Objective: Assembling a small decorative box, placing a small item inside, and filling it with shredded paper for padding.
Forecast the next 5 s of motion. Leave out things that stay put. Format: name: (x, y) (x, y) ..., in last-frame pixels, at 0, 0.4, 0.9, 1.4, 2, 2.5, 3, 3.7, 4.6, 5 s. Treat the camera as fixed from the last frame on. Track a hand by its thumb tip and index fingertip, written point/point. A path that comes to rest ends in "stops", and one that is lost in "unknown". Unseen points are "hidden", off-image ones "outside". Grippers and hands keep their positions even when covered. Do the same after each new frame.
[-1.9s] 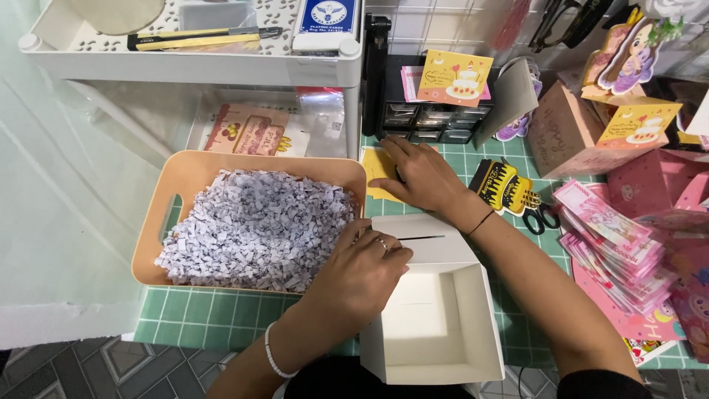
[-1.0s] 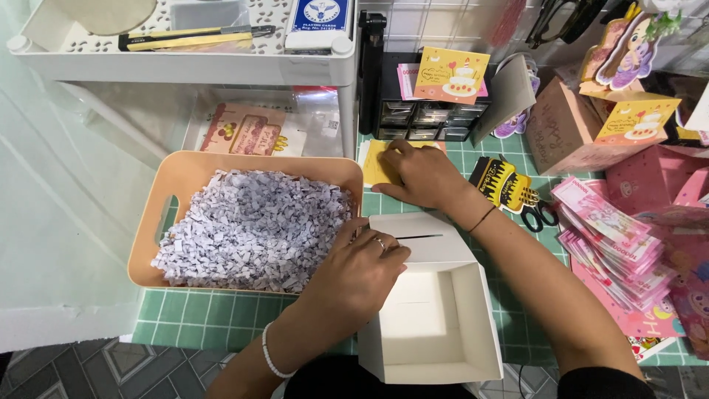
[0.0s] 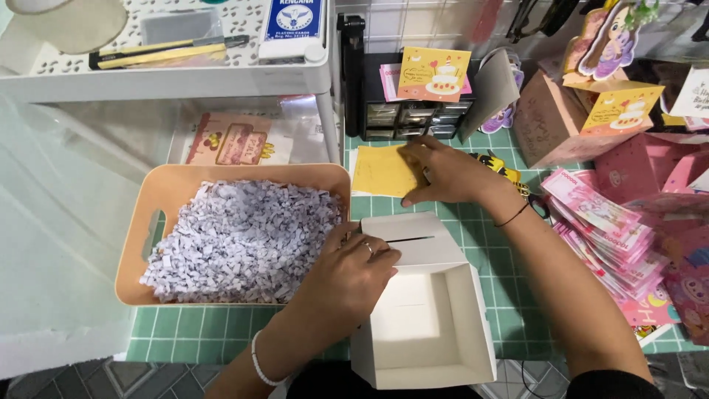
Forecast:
white cardboard gift box: (420, 306) (421, 307) (418, 306) (422, 246) (413, 226) stops
black earbud case: hidden hidden hidden (487, 139) (483, 139) (419, 153) (407, 158) (404, 159) (406, 179) (406, 186)
stack of yellow cards: (389, 171) (389, 171) (392, 164) (404, 156) (404, 156) hidden hidden hidden hidden hidden
left hand: (390, 266)/(393, 264) (391, 267)/(395, 263) (390, 265)/(395, 264) (380, 217)/(390, 218) (378, 194)/(382, 189) (422, 170)/(423, 134) (407, 176)/(406, 144) (404, 175)/(400, 139) (393, 184)/(410, 185) (374, 176)/(394, 166)
right hand: (405, 208)/(401, 155) (403, 205)/(406, 150) (409, 189)/(419, 156) (456, 140)/(464, 138) (472, 154)/(466, 123) (419, 169)/(415, 137) (419, 174)/(411, 147) (414, 161)/(413, 131) (414, 196)/(397, 139) (416, 205)/(393, 151)

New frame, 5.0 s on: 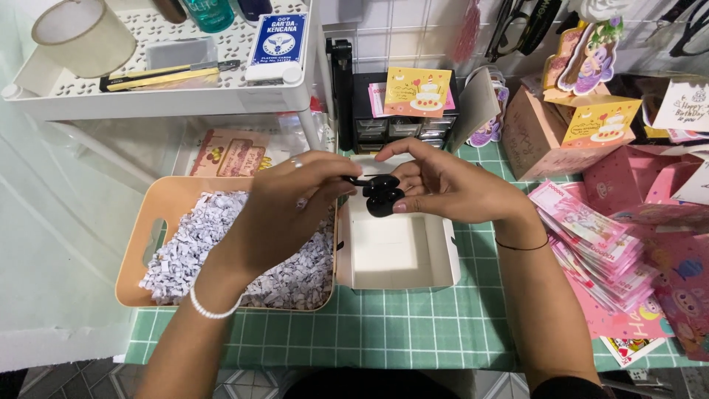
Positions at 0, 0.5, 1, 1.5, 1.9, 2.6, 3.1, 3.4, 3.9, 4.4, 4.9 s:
black earbud case: (383, 195) (385, 183) (385, 184) (387, 181) (371, 188) (363, 212) (313, 206) (187, 51) (232, 43) (236, 39) (236, 39)
left hand: (346, 185)/(363, 176) (285, 300)/(271, 295) (150, 321)/(124, 301) (346, 264)/(341, 188) (350, 202)/(347, 166) (343, 200)/(356, 193) (323, 217)/(334, 196) (188, 53)/(195, 14) (221, 31)/(232, 20) (218, 58)/(205, 44) (339, 309)/(336, 272)
right hand: (392, 213)/(371, 163) (398, 201)/(383, 154) (396, 202)/(382, 154) (399, 198)/(386, 151) (382, 202)/(358, 177) (375, 204)/(351, 195) (371, 208)/(363, 192) (385, 196)/(375, 185) (407, 184)/(396, 169) (416, 166)/(415, 164) (432, 210)/(434, 193)

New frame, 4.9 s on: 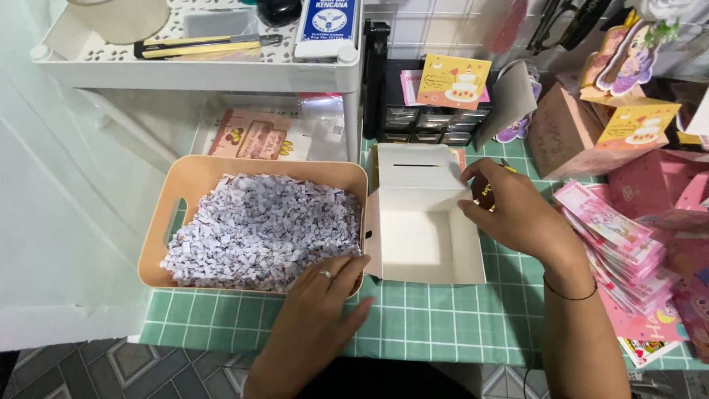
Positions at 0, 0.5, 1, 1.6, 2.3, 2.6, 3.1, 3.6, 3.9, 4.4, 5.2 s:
single crinkled paper strip: hidden hidden hidden hidden (316, 212) (311, 210) (367, 195) (436, 229) (438, 261) (449, 250) (444, 258)
left hand: (369, 298)/(367, 261) (372, 285)/(377, 259) (294, 229)/(295, 202) (319, 229)/(318, 192) (305, 214)/(313, 204) (295, 221)/(303, 212) (296, 233)/(299, 220) outside (479, 387)/(487, 382) (474, 383)/(472, 372) outside
right hand: (463, 204)/(465, 187) (453, 206)/(459, 188) (327, 225)/(323, 214) (324, 217)/(318, 219) (323, 211)/(316, 210) (329, 204)/(312, 203) (381, 186)/(368, 187) (432, 224)/(431, 227) (448, 244)/(445, 256) (461, 238)/(456, 246) (454, 234)/(443, 237)

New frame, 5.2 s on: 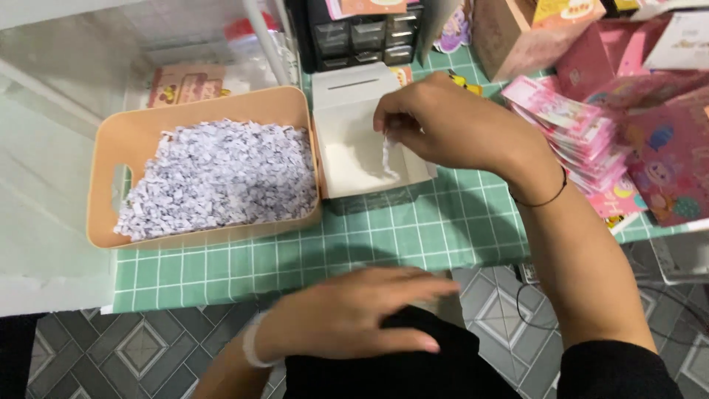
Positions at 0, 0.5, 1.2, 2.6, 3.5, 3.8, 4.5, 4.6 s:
single crinkled paper strip: (388, 155) hidden hidden (356, 155) (356, 155) (356, 155) hidden hidden
clump of shredded white paper: hidden hidden (229, 161) (215, 132) (348, 27) (363, 93) (376, 101) (376, 103)
left hand: (433, 342)/(457, 287) (255, 201)/(237, 163) (221, 171)/(222, 144) (176, 162)/(179, 125) (286, 121)/(267, 38) (348, 141)/(337, 47) (343, 142)/(342, 91) (340, 133)/(339, 95)
right hand: (393, 128)/(384, 135) (288, 186)/(263, 159) (255, 152)/(232, 145) (246, 109)/(183, 121) outside/(320, 11) (383, 78)/(352, 82) (394, 68)/(361, 70) (391, 74)/(364, 78)

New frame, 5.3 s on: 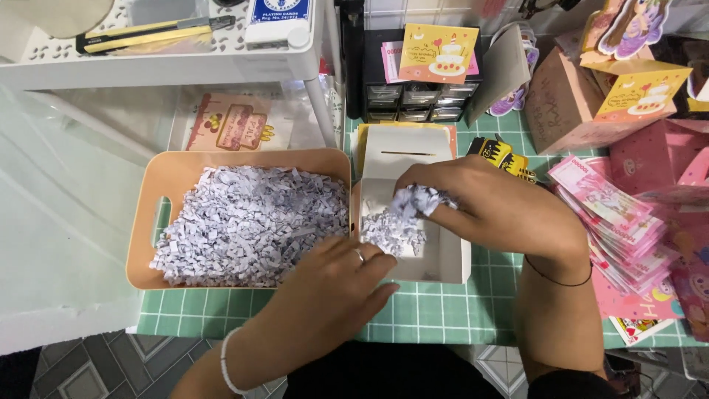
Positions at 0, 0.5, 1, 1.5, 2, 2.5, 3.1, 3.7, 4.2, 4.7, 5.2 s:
clump of shredded white paper: (405, 215) (406, 220) (390, 239) (390, 239) (390, 239) (390, 239) (390, 239) (390, 239) (390, 239) (390, 239) hidden
clump of shredded white paper: hidden hidden hidden hidden (256, 215) (242, 220) (220, 206) (369, 172) (426, 208) (400, 217) (397, 215)
left hand: (395, 292)/(391, 272) (376, 272)/(389, 279) (356, 268)/(347, 247) (259, 244)/(251, 206) (253, 231)/(253, 216) (268, 237)/(241, 178) (268, 221)/(255, 211) (271, 223)/(265, 201) (296, 224)/(284, 190) (366, 229)/(369, 201) (411, 254)/(391, 263)
right hand: (416, 202)/(401, 198) (414, 214)/(401, 203) (412, 228)/(399, 201) (281, 261)/(248, 189) (284, 214)/(274, 197) (282, 209)/(264, 206) (265, 187)/(239, 206) (422, 161)/(371, 149) (471, 203)/(408, 201) (424, 242)/(406, 210) (425, 235)/(425, 245)

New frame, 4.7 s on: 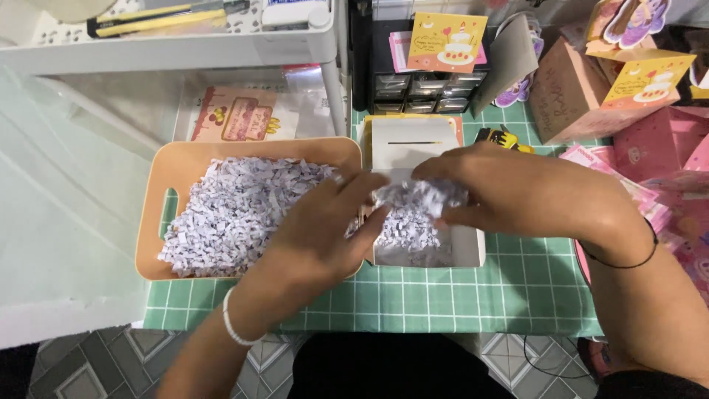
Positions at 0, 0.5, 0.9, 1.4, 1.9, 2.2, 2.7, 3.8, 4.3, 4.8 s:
clump of shredded white paper: (419, 197) (408, 203) (401, 228) (401, 228) (401, 228) (401, 228) (401, 228) hidden hidden hidden
clump of shredded white paper: hidden hidden hidden (266, 199) (268, 196) (258, 181) (359, 155) (419, 222) (414, 203) (413, 251)
left hand: (383, 211)/(386, 183) (421, 242)/(400, 252) (386, 240)/(372, 242) (242, 205)/(248, 191) (256, 220)/(243, 204) (259, 231)/(241, 210) (255, 227)/(241, 184) (393, 223)/(406, 208) (433, 247)/(404, 256) (288, 234)/(285, 209)
right hand: (440, 225)/(421, 194) (433, 224)/(433, 234) (414, 199)/(424, 206) (303, 231)/(266, 223) (305, 181)/(257, 184) (315, 166)/(249, 164) (388, 145)/(336, 131) (453, 232)/(415, 198) (427, 238)/(411, 219) (326, 220)/(315, 198)

